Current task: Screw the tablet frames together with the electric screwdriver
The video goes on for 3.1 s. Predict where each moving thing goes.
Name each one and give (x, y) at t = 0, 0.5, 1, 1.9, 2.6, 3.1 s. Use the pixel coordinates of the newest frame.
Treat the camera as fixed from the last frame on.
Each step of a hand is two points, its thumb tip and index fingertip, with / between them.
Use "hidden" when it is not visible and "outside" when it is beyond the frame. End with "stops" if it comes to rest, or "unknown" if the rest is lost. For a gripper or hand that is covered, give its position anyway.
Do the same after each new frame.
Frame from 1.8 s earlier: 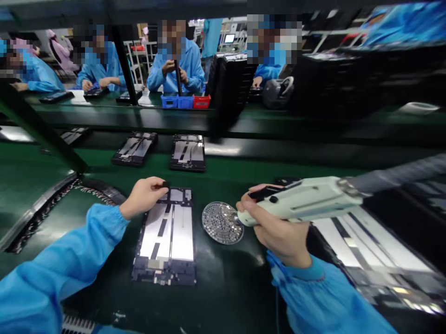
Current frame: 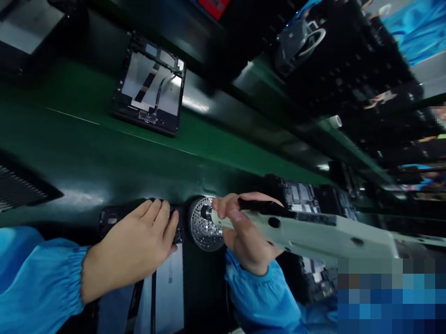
white electric screwdriver: (310, 234) (302, 231) (295, 245) (276, 245) (307, 255) (299, 239)
right hand: (232, 210)/(248, 199) (226, 207)/(239, 197) (222, 221)/(243, 203) (213, 220)/(229, 205) (228, 224)/(247, 208) (231, 214)/(243, 203)

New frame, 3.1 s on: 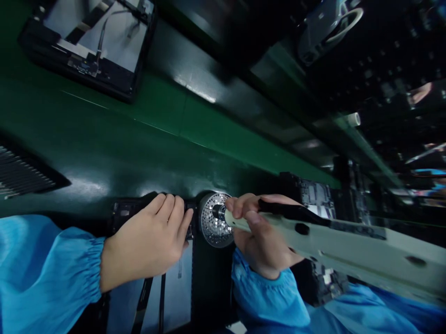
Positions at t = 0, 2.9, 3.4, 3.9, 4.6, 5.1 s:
white electric screwdriver: (334, 244) (381, 231) (413, 250) outside (336, 232) (328, 231)
black and silver tablet frame: (152, 273) (94, 18) stops
black and silver tablet frame: (317, 223) (317, 223) (317, 223) (105, 235) (143, 258) (143, 258)
right hand: (249, 212)/(267, 201) (343, 204)/(384, 191) unknown

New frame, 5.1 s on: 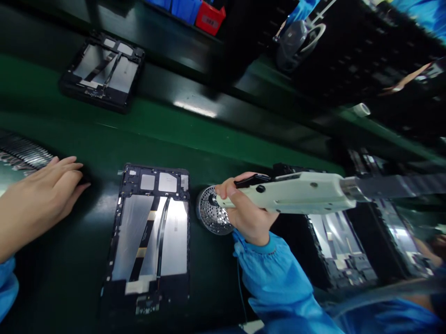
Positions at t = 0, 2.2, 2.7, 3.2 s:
white electric screwdriver: (289, 193) hidden hidden (353, 211)
black and silver tablet frame: (150, 238) (157, 210) (158, 208) (145, 228)
left hand: (87, 187)/(78, 178) (180, 200)/(175, 174) (179, 196)/(173, 169) (172, 194)/(169, 173)

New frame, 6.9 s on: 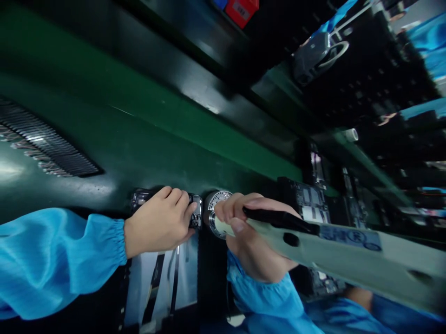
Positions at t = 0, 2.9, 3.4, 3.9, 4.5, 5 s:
white electric screwdriver: (334, 252) hidden (321, 211) (304, 204) (308, 208) (311, 210)
black and silver tablet frame: (164, 262) (147, 42) stops
black and silver tablet frame: (317, 241) (286, 182) (165, 255) (160, 257) stops
left hand: (194, 226)/(190, 205) (213, 219)/(282, 215) (131, 318)/(155, 293) (86, 174)/(75, 158) (80, 178)/(82, 161) (107, 201)/(114, 193)

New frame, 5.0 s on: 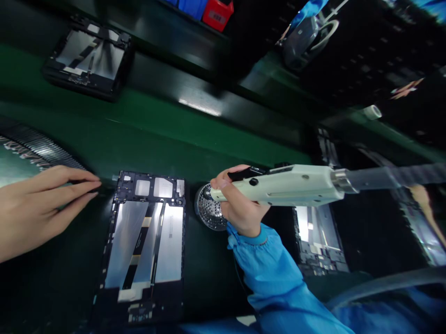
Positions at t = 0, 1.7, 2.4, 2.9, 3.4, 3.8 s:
white electric screwdriver: (282, 186) (342, 208) (271, 191) (261, 178) (261, 185) (256, 188)
black and silver tablet frame: (144, 245) (142, 247) (155, 259) stops
left hand: (95, 195)/(102, 189) (182, 195)/(184, 188) (187, 223)/(186, 199) stops
right hand: (219, 179)/(230, 173) (246, 185)/(264, 176) (212, 186)/(226, 170) (209, 178)/(218, 167) (207, 182)/(218, 170) (203, 182)/(214, 171)

